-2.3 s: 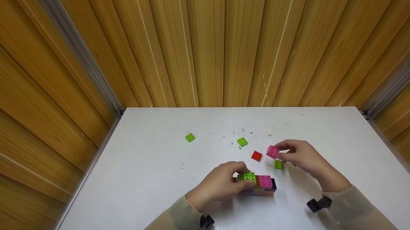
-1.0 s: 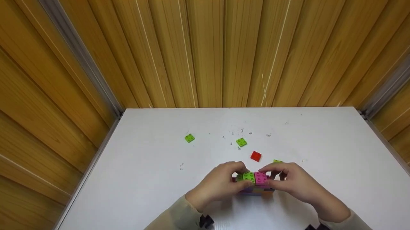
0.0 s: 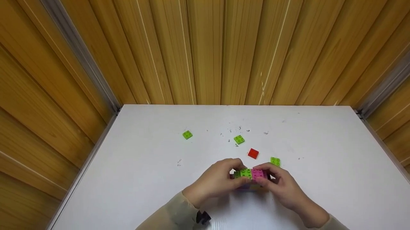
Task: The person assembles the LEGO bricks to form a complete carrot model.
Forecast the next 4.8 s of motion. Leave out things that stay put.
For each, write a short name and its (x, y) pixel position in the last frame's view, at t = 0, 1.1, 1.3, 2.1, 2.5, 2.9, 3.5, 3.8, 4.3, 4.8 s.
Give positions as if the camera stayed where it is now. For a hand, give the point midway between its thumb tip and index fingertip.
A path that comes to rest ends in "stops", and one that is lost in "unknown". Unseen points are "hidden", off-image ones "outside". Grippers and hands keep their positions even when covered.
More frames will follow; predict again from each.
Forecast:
red square brick: hidden (219, 167) (219, 168) (220, 161) (228, 160) (237, 170) (240, 173) stops
left hand: (251, 180) (223, 169) (223, 170) (226, 165) (233, 165) (244, 175) (247, 179) stops

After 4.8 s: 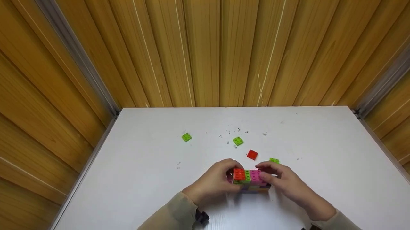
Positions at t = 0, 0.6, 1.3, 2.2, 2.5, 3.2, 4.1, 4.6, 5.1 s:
lime green square brick: (274, 161) (274, 163) (273, 162) (266, 170) (264, 173) stops
right hand: (262, 171) (278, 164) (277, 165) (270, 172) (268, 175) (266, 180) (267, 181) (266, 181) (263, 177)

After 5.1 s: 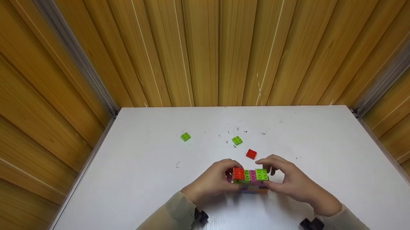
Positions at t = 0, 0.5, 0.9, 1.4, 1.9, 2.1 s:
left hand: (247, 183) (232, 170) (190, 139) (188, 137) (192, 140) (198, 139)

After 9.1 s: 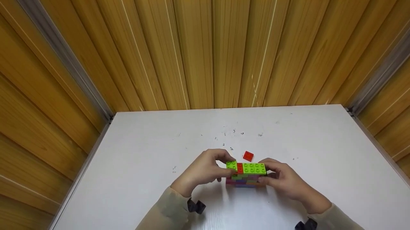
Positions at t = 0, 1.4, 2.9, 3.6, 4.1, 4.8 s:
red square brick: (248, 156) (248, 156) (250, 155) (270, 151) (267, 165) (265, 168)
left hand: (240, 171) (242, 179) stops
right hand: (259, 176) (260, 174) (252, 159) (273, 155) (269, 168) (265, 169)

